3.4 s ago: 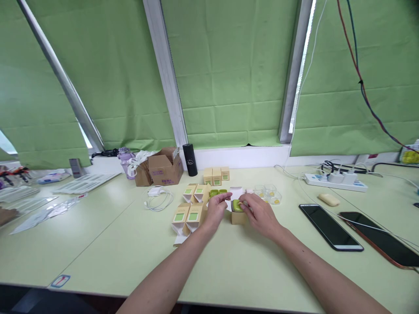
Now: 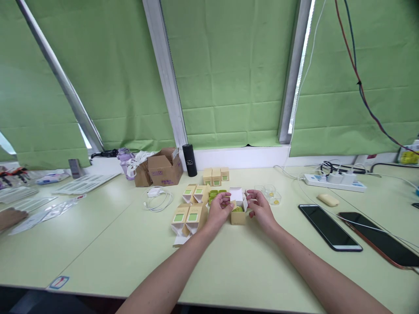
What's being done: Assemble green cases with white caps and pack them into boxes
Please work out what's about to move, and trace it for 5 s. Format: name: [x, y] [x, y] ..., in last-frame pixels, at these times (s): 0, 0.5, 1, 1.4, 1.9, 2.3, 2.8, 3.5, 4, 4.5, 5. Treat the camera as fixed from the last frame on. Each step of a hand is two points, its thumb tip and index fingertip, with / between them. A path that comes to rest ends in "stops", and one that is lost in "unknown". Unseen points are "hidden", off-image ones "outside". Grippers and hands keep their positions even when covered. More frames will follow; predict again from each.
left hand: [236, 204]/[231, 196] [235, 206]/[231, 196] [236, 205]/[231, 196] [235, 206]/[231, 196] [235, 205]/[230, 196] [236, 205]/[230, 197] [236, 205]/[230, 199] [236, 206]/[232, 201] [231, 200]/[231, 199] [233, 207]/[233, 204] [232, 209]/[234, 207]
right hand: [247, 203]/[248, 193] [244, 203]/[246, 194] [241, 203]/[244, 196] [240, 204]/[244, 197] [240, 205]/[243, 197] [240, 205]/[243, 197] [240, 205]/[244, 199] [240, 205]/[244, 202] stops

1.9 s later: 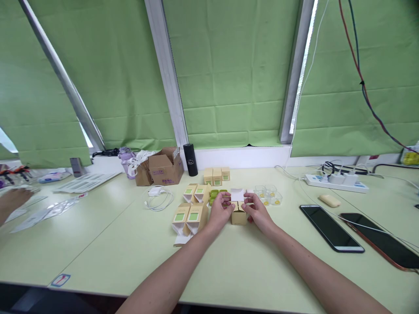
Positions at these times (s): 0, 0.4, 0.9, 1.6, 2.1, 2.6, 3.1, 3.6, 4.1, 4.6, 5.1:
left hand: [236, 205]/[231, 196] [237, 205]/[230, 197] [237, 205]/[231, 198] [237, 206]/[232, 200] [232, 199]/[232, 199] [234, 207]/[233, 204] [233, 209]/[234, 207] [232, 212]/[236, 209] [232, 212]/[236, 211] stops
right hand: [241, 205]/[244, 197] [241, 205]/[244, 197] [241, 205]/[245, 199] [241, 205]/[245, 202] [241, 206]/[245, 203] [244, 205]/[246, 202] [245, 207]/[245, 204] [246, 210]/[246, 209] [247, 212]/[245, 211] [247, 213]/[246, 213] [247, 213]/[247, 215]

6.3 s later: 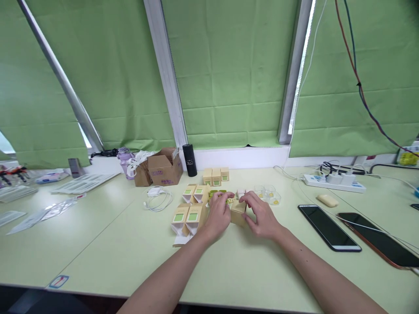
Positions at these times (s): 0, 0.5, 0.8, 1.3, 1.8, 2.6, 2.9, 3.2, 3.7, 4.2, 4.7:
small tan cardboard box: [238, 213] [240, 211] [241, 210] [244, 209] [245, 211] [230, 182] [230, 183] [226, 177] stops
left hand: [225, 207]/[234, 197] [224, 207]/[233, 200] [225, 203]/[232, 202] [240, 213]/[243, 197] [237, 210]/[246, 198] [226, 182]/[230, 174] [226, 185]/[231, 175] [232, 194]/[233, 182] stops
right hand: [247, 215]/[241, 204] [252, 209]/[244, 200] [253, 203]/[246, 196] [254, 212]/[248, 205] [254, 212]/[248, 204] stops

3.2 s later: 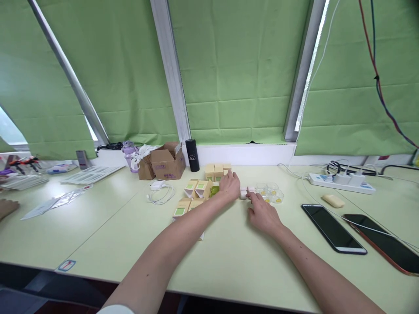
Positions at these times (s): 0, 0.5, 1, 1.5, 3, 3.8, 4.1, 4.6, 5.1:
green case shell: hidden hidden hidden hidden [226, 198] [228, 200] [233, 199] [238, 201] [239, 197]
left hand: [234, 190]/[235, 178] [235, 189]/[234, 178] [235, 189]/[234, 176] [236, 189]/[235, 177] [216, 205]/[223, 205] [216, 205]/[223, 205] [220, 206]/[228, 207] [228, 206]/[234, 210] [232, 206]/[233, 192]
right hand: [252, 210]/[248, 197] [252, 210]/[247, 198] [252, 210]/[247, 197] [252, 211]/[247, 198] [244, 213]/[237, 210] [245, 212]/[238, 208] [244, 210]/[239, 197] [244, 208]/[240, 191] [243, 204]/[244, 187]

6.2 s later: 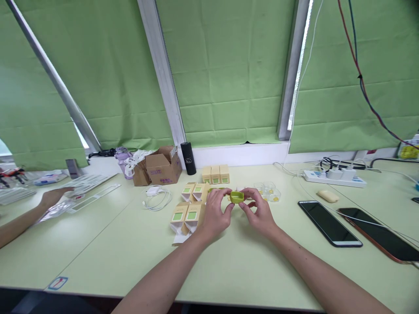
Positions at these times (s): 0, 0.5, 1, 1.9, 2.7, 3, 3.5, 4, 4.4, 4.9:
green case shell: [237, 197] [236, 196] [236, 198] [239, 197] [237, 201] [228, 193] stops
left hand: [231, 204]/[232, 193] [232, 199]/[230, 195] [231, 198]/[230, 199] [230, 200]/[232, 198] [233, 207]/[239, 195] [229, 201]/[226, 187] stops
right hand: [241, 202]/[241, 194] [242, 203]/[242, 190] [241, 206]/[239, 192] [243, 200]/[246, 188] [241, 199]/[243, 190] [242, 203]/[237, 199] [235, 211]/[231, 203] [236, 210]/[230, 202] [241, 204]/[234, 206] [243, 202]/[239, 203]

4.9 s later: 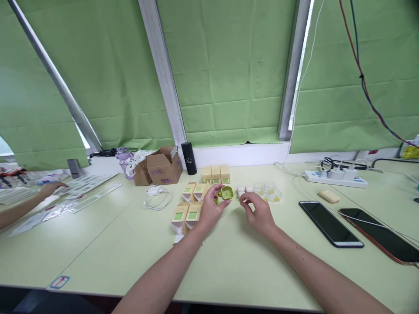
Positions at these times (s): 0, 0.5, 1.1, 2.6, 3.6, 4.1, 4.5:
green case shell: [227, 193] [229, 195] [232, 198] [234, 201] [236, 204] stops
small yellow insert: [240, 201] [244, 194] [248, 195] [237, 201] hidden hidden hidden
left hand: [229, 200]/[225, 187] [230, 203]/[228, 190] [233, 206]/[231, 192] [235, 209]/[236, 196] [236, 211]/[238, 197] stops
right hand: [243, 202]/[239, 203] [245, 192]/[243, 194] [250, 189]/[250, 199] [241, 202]/[237, 201] [242, 202]/[237, 205] stops

